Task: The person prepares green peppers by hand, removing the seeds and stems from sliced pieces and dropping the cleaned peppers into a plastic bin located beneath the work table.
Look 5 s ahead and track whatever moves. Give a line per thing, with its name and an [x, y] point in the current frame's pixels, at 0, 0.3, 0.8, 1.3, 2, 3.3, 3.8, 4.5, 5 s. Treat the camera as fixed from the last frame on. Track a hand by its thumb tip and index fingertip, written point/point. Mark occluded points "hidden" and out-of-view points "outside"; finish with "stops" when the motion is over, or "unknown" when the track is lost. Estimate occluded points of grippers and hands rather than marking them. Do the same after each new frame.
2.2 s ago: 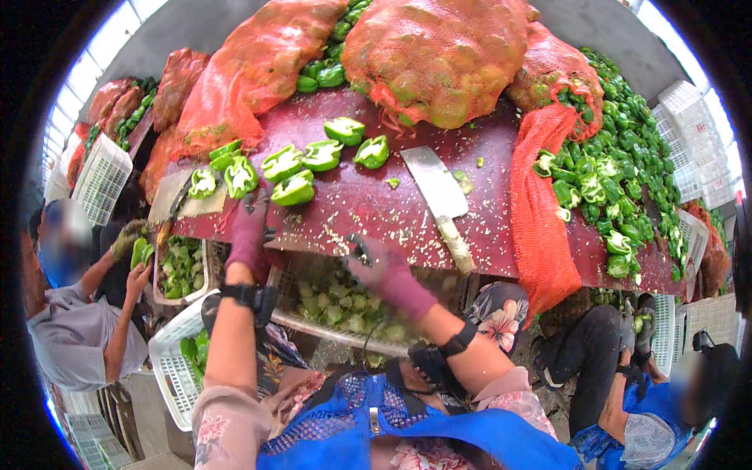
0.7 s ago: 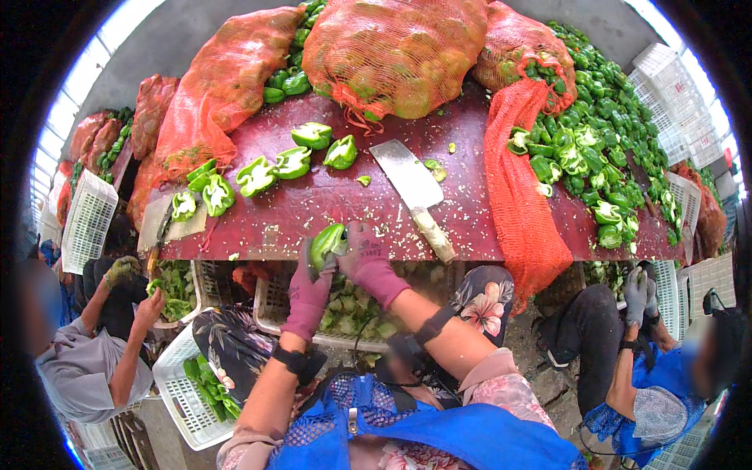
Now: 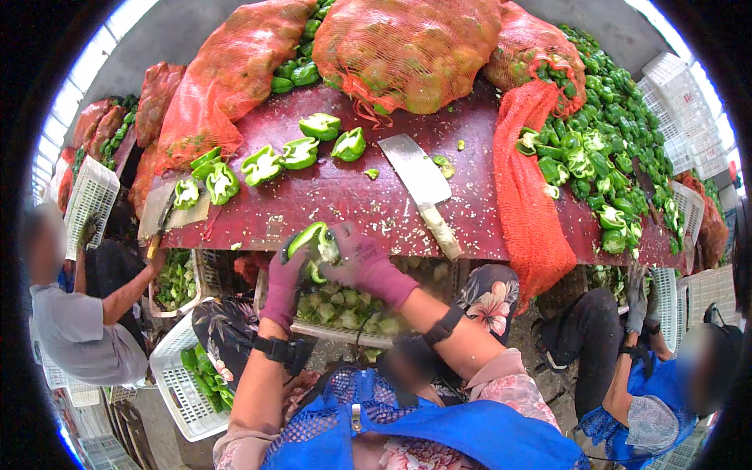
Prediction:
green pepper half: [313, 248] [316, 253] [325, 262] [329, 247] [311, 264] hidden hidden hidden hidden
green pepper half: [349, 145] [349, 145] [349, 145] [349, 145] [349, 145] [349, 145] [359, 142] [373, 199] [358, 208]
left hand: [306, 249]/[305, 236] [309, 253]/[304, 240] [316, 264]/[309, 246] [330, 261]/[312, 247] [291, 265]/[288, 248] [313, 247]/[306, 219] [348, 174]/[342, 141] [358, 193]/[350, 170] [342, 207]/[350, 192]
right hand: [324, 269]/[335, 236] [333, 278]/[341, 242] [331, 251]/[330, 243] [334, 267]/[349, 242] [323, 250]/[322, 245] [369, 208]/[373, 187] [380, 205]/[387, 183] [376, 223]/[391, 197] [353, 219]/[369, 194]

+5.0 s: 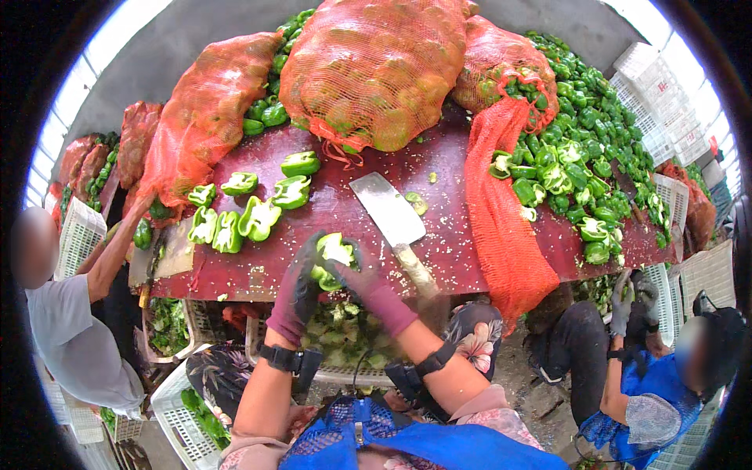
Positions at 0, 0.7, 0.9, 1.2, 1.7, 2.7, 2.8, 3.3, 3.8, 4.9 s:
green pepper half: [333, 258] [328, 281] [322, 293] [304, 300] [219, 324] hidden hidden hidden hidden hidden
green pepper half: [291, 192] [291, 192] [291, 192] [291, 192] [291, 192] [298, 195] [304, 194] [288, 245] [260, 280] [220, 272]
green pepper half: [259, 219] [259, 219] [259, 219] [259, 219] [259, 219] [259, 219] [259, 219] [259, 219] [259, 219] [261, 235]
left hand: [317, 258]/[324, 240] [320, 290]/[313, 264] [310, 287]/[310, 269] [291, 297]/[288, 272] [208, 329]/[211, 283] [273, 291]/[264, 264] [272, 292]/[265, 266] [278, 269]/[268, 253] [256, 275]/[265, 259] [218, 274]/[208, 257]
right hand: [330, 267]/[344, 239] [324, 282]/[332, 266] [317, 290]/[326, 277] [327, 269]/[318, 268] [308, 309]/[312, 282] [300, 191]/[308, 172] [303, 194]/[311, 177] [308, 252]/[299, 220] [271, 291]/[262, 256] [273, 245]/[268, 222]

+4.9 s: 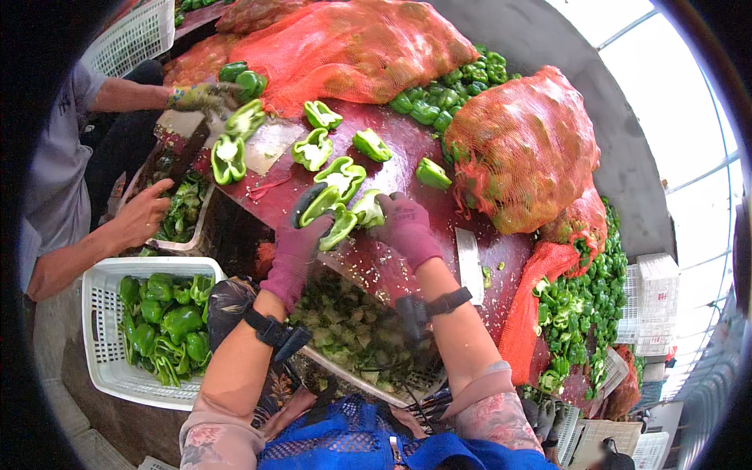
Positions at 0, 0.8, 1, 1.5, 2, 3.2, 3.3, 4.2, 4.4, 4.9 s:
green pepper half: [327, 216] [135, 279] [120, 310] hidden hidden hidden hidden hidden hidden hidden
green pepper half: [369, 209] [397, 260] [387, 267] hidden hidden hidden [292, 317] [375, 304] [373, 302] [363, 304]
left hand: [328, 218]/[323, 191] [146, 294]/[132, 266] [145, 318]/[129, 302] [343, 299]/[329, 270] [279, 236]/[292, 223] [304, 239]/[320, 227] [284, 243]/[297, 229] [373, 307]/[374, 296] [373, 307]/[368, 298] [365, 307]/[365, 291]
right hand: [373, 226]/[381, 203] [403, 261]/[408, 248] [418, 265]/[411, 256] [374, 289]/[379, 267] [315, 320]/[320, 296] [299, 315]/[304, 312] [301, 316]/[301, 317] [370, 319]/[388, 289] [372, 319]/[387, 294] [363, 313]/[379, 289]

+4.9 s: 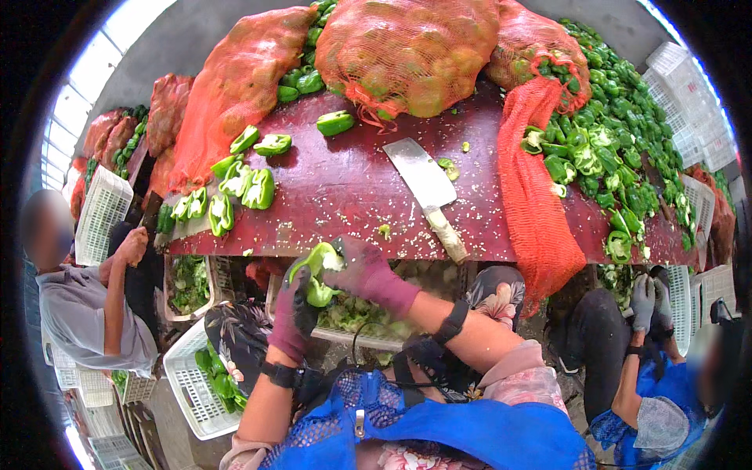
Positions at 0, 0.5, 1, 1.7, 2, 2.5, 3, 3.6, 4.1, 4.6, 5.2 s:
green pepper half: [335, 122] [335, 122] [335, 122] [340, 127] [343, 157] [339, 215] [332, 230] [332, 229] [323, 233] [323, 238] [319, 245]
left hand: [304, 275]/[310, 261] [302, 292]/[296, 264] [194, 320]/[173, 306] [337, 144]/[335, 122] [332, 165]/[341, 148] [313, 215]/[306, 184] [328, 248]/[317, 221] [328, 245]/[319, 221] [320, 243]/[315, 224] [314, 233]/[305, 221] [296, 237]/[295, 231]
right hand: [323, 280]/[335, 251] [332, 304]/[330, 277] [324, 275]/[331, 248] [355, 227]/[359, 206] [371, 210]/[375, 197] [349, 223]/[354, 191] [336, 247]/[347, 212] [337, 235]/[342, 204] [323, 246]/[332, 215] [326, 247]/[341, 218] [338, 218]/[332, 213]

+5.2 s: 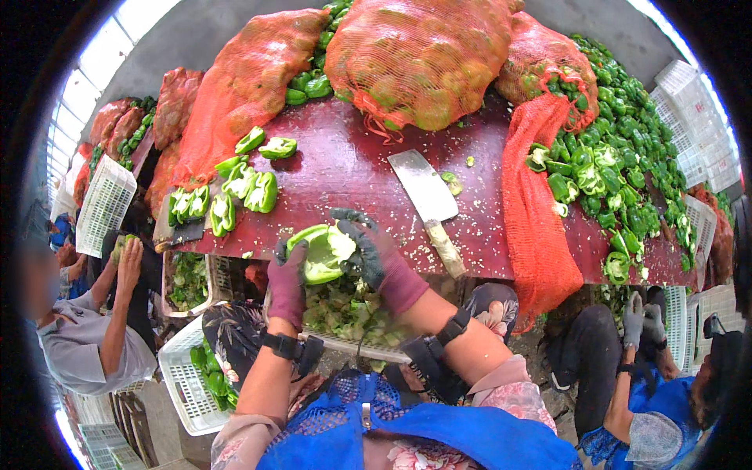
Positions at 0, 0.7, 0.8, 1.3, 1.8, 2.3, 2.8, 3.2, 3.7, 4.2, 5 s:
green pepper half: [321, 253] [208, 248] hidden hidden hidden hidden hidden hidden hidden hidden hidden
green pepper half: [261, 192] [261, 192] [261, 192] [261, 192] [266, 200] [288, 218] [330, 247] [321, 251] [318, 255] [308, 257] hidden
left hand: [298, 243]/[297, 236] [211, 261]/[199, 233] [179, 285]/[167, 260] [215, 256]/[204, 233] [257, 199]/[254, 188] [284, 214]/[281, 201] [334, 246]/[326, 234] [321, 250]/[319, 239] [297, 255]/[302, 249] [298, 280]/[293, 241] [220, 244]/[211, 220]
right hand: [341, 228]/[335, 221] [343, 246]/[346, 234] [341, 249]/[343, 239] [340, 255]/[342, 241] [335, 255]/[341, 236] [334, 254]/[342, 230] [340, 262]/[349, 218] [331, 267]/[338, 225] [338, 240]/[333, 228] [322, 288]/[325, 267] [339, 254]/[342, 245]

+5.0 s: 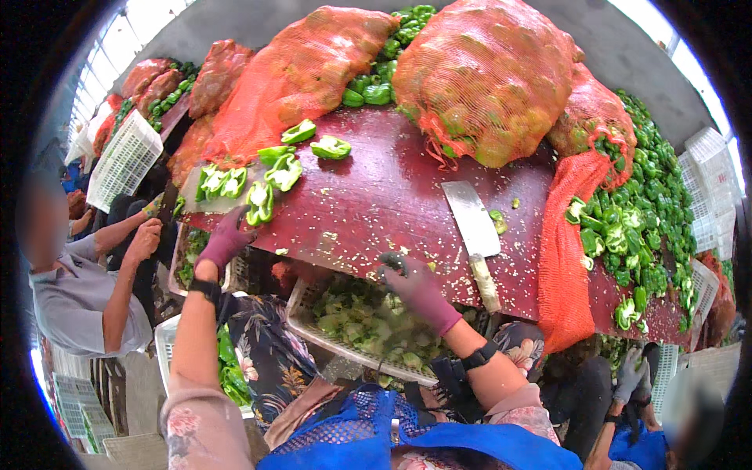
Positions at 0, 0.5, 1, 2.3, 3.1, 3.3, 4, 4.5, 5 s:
long green pepper half: [260, 203] [279, 203] [367, 273] [345, 277] [351, 272] [350, 259] hidden hidden hidden
green pepper half: [283, 173] [283, 173] [283, 173] [283, 173] [283, 173] [283, 173] [283, 173] [290, 194] [338, 252]
left hand: [254, 231]/[248, 205] [265, 226]/[272, 212] [343, 304]/[363, 295] [322, 317]/[333, 295] [335, 300]/[332, 275] [331, 277]/[332, 261] [206, 300]/[190, 281] [296, 208]/[288, 191] [312, 253]/[318, 241]
right hand: [387, 270]/[388, 261] [382, 269]/[383, 260] [367, 291]/[385, 258] [383, 284]/[392, 277] [420, 239]/[419, 235] [424, 236]/[424, 227] [379, 300]/[384, 272] [371, 300]/[376, 271] [378, 288]/[382, 262]

